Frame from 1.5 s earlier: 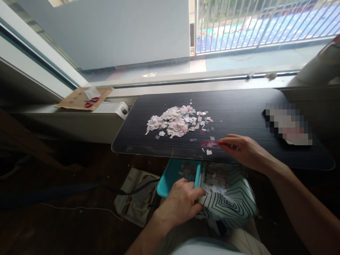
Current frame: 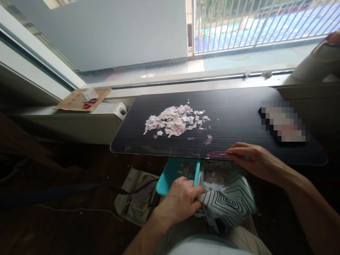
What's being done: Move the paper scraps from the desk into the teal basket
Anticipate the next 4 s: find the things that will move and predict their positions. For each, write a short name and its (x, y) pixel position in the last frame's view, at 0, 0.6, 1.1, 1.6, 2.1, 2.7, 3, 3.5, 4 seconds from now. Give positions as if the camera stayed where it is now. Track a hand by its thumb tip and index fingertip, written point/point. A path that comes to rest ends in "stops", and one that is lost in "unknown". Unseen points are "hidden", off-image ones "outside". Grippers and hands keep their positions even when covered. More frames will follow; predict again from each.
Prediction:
basket lined with striped bag: (226, 193) (227, 193) (228, 194) (228, 194) (228, 194) (227, 194) (227, 193) (233, 196) (234, 196)
pink transparent protractor: (218, 154) (219, 152) (219, 151) (219, 148) (219, 150) (221, 151) (221, 145) (221, 134) (218, 135)
left hand: (199, 199)/(201, 197) (201, 199)/(203, 198) (200, 200)/(203, 197) (199, 199)/(202, 198) (200, 199)/(202, 197) (199, 199)/(202, 197) (200, 199)/(203, 196) (206, 204)/(205, 201) (206, 206)/(206, 201)
right hand: (232, 158)/(226, 158) (229, 155)/(228, 157) (227, 153)/(228, 157) (228, 151)/(228, 154) (230, 152)/(229, 155) (233, 154)/(231, 156) (233, 148)/(230, 148) (228, 137)/(226, 138) (225, 137)/(223, 139)

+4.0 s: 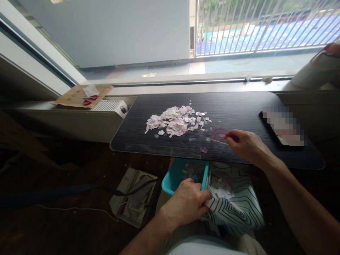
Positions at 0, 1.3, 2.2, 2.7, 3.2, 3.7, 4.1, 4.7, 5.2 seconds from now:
teal plastic basket: (185, 176) (192, 177) (193, 177) (190, 176) (189, 176) (189, 176) stops
basket lined with striped bag: (234, 197) (241, 202) (243, 202) (240, 200) (238, 199) (237, 199) (232, 198) stops
pink transparent protractor: (219, 136) (212, 153) (209, 145) (202, 135) (203, 146) (200, 153) (215, 129) (211, 131) (214, 127)
left hand: (206, 207)/(205, 202) (214, 212)/(210, 206) (214, 212)/(212, 206) (211, 211)/(208, 205) (210, 210)/(207, 204) (209, 211)/(207, 204) (205, 207)/(203, 204) stops
right hand: (227, 139)/(224, 140) (222, 155)/(220, 159) (217, 148)/(215, 150) (211, 138)/(209, 139) (213, 148)/(211, 150) (209, 154)/(207, 157) (222, 133)/(220, 133) stops

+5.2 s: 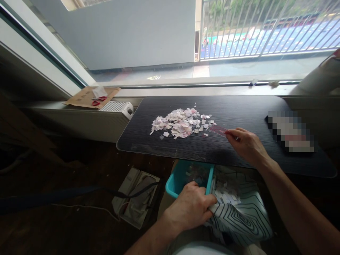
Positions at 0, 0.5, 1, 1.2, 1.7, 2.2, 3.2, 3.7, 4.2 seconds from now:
basket lined with striped bag: (239, 203) (238, 203) (239, 203) (239, 203) (239, 202) (238, 201) (236, 200) (232, 200) (231, 199)
pink transparent protractor: (219, 130) (221, 137) (210, 145) (214, 138) (208, 140) (207, 147) (201, 150) (199, 158) (201, 157)
left hand: (211, 211)/(208, 208) (210, 210)/(208, 207) (211, 211)/(208, 208) (211, 211)/(208, 208) (211, 211)/(207, 207) (211, 209)/(207, 205) (209, 209)/(207, 204) (207, 207)/(205, 203) (205, 207)/(204, 202)
right hand: (226, 136)/(223, 135) (230, 141)/(226, 139) (219, 148)/(215, 148) (221, 141)/(218, 142) (217, 144)/(214, 145) (219, 152)/(214, 151) (213, 155)/(207, 155) (212, 163)/(207, 163) (214, 159)/(209, 159)

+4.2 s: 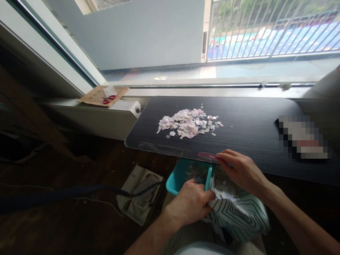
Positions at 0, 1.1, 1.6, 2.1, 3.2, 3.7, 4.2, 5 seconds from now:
teal plastic basket: (190, 176) (177, 179) (181, 194) (181, 194) (180, 189) (178, 178) (188, 166) (190, 165)
basket lined with striped bag: (236, 201) (220, 199) (228, 210) (227, 209) (237, 219) (254, 194) (250, 177) (249, 172)
pink transparent protractor: (208, 157) (223, 139) (223, 141) (224, 142) (233, 137) stops
left hand: (209, 207)/(209, 202) (194, 205)/(198, 203) (200, 234)/(203, 222) (200, 230)/(200, 230) (199, 239)/(198, 236) (203, 221)/(212, 210) (221, 195)/(219, 191) (221, 195)/(230, 173)
right hand: (220, 160)/(215, 160) (232, 144)/(227, 142) (233, 144)/(228, 141) (233, 145)/(228, 142) (236, 167)/(228, 164) (242, 142)/(237, 143) (233, 130)/(229, 127) (223, 147)/(225, 147)

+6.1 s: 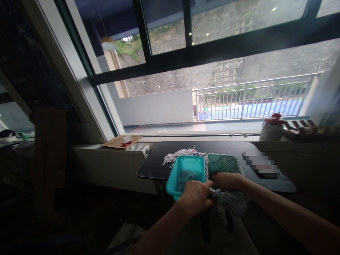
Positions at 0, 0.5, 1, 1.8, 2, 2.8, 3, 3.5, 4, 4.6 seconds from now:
teal plastic basket: (188, 176) (187, 174) (182, 180) (175, 217) (181, 214) (175, 206) stops
basket lined with striped bag: (226, 183) (227, 183) (228, 196) (216, 232) (223, 230) (213, 216) (213, 215) stops
pink transparent protractor: (217, 164) (217, 164) (217, 164) (217, 164) (217, 163) (216, 162) (217, 162) (213, 162) (209, 167) (208, 175)
white pointed paper scrap: (203, 166) (203, 166) (203, 166) (203, 166) (203, 166) (203, 166) (203, 166) (203, 166) (203, 172) (203, 180)
small white paper scrap: hidden hidden hidden (210, 164) (210, 164) (210, 164) (210, 164) (210, 164) (208, 172) (206, 168)
left hand: (214, 204)/(211, 187) (218, 201)/(210, 193) (204, 217)/(202, 216) (195, 253)/(192, 254) (202, 250)/(200, 253) (188, 232)/(191, 235) (187, 230)/(191, 234) (187, 225)/(190, 231) (190, 223)/(191, 228) (189, 226)/(190, 229)
right hand: (221, 190)/(214, 188) (220, 190)/(214, 189) (214, 203)/(208, 198) (216, 166)/(216, 161) (217, 168)/(220, 162) (217, 165)/(219, 162) (217, 165)/(222, 164) (217, 162)/(215, 162) (213, 165)/(208, 165) (211, 171)/(206, 172)

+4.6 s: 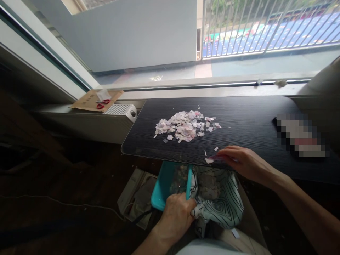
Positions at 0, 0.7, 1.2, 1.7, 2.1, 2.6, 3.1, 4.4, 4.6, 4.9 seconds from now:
teal plastic basket: (172, 185) (173, 188) (175, 189) (176, 191) (178, 190) (172, 188) (152, 187) (174, 185) (172, 185) (169, 184)
basket lined with striped bag: (216, 196) (219, 200) (221, 202) (225, 206) (227, 207) (219, 200) (195, 190) (222, 200) (220, 199) (215, 198)
pink transparent protractor: (218, 158) (211, 154) (220, 167) (219, 166) (214, 144) (213, 126) (204, 133) (210, 134) (209, 137) (210, 142)
small white paper scrap: (216, 149) (216, 149) (213, 164) hidden hidden hidden hidden hidden hidden hidden
left hand: (190, 210)/(191, 212) (188, 219)/(192, 219) (189, 222)/(194, 221) (193, 228)/(196, 225) (199, 228)/(198, 225) (192, 216)/(193, 219) (172, 208)/(175, 210) (197, 210)/(195, 212) (194, 208)/(192, 212) (190, 207)/(189, 209)
right hand: (224, 154)/(216, 153) (218, 154)/(210, 154) (229, 167)/(220, 166) (230, 169)/(218, 167) (224, 147)/(216, 141) (218, 129)/(214, 127) (212, 136)/(207, 134) (218, 137)/(213, 136) (218, 137)/(212, 137) (219, 142)/(214, 143)

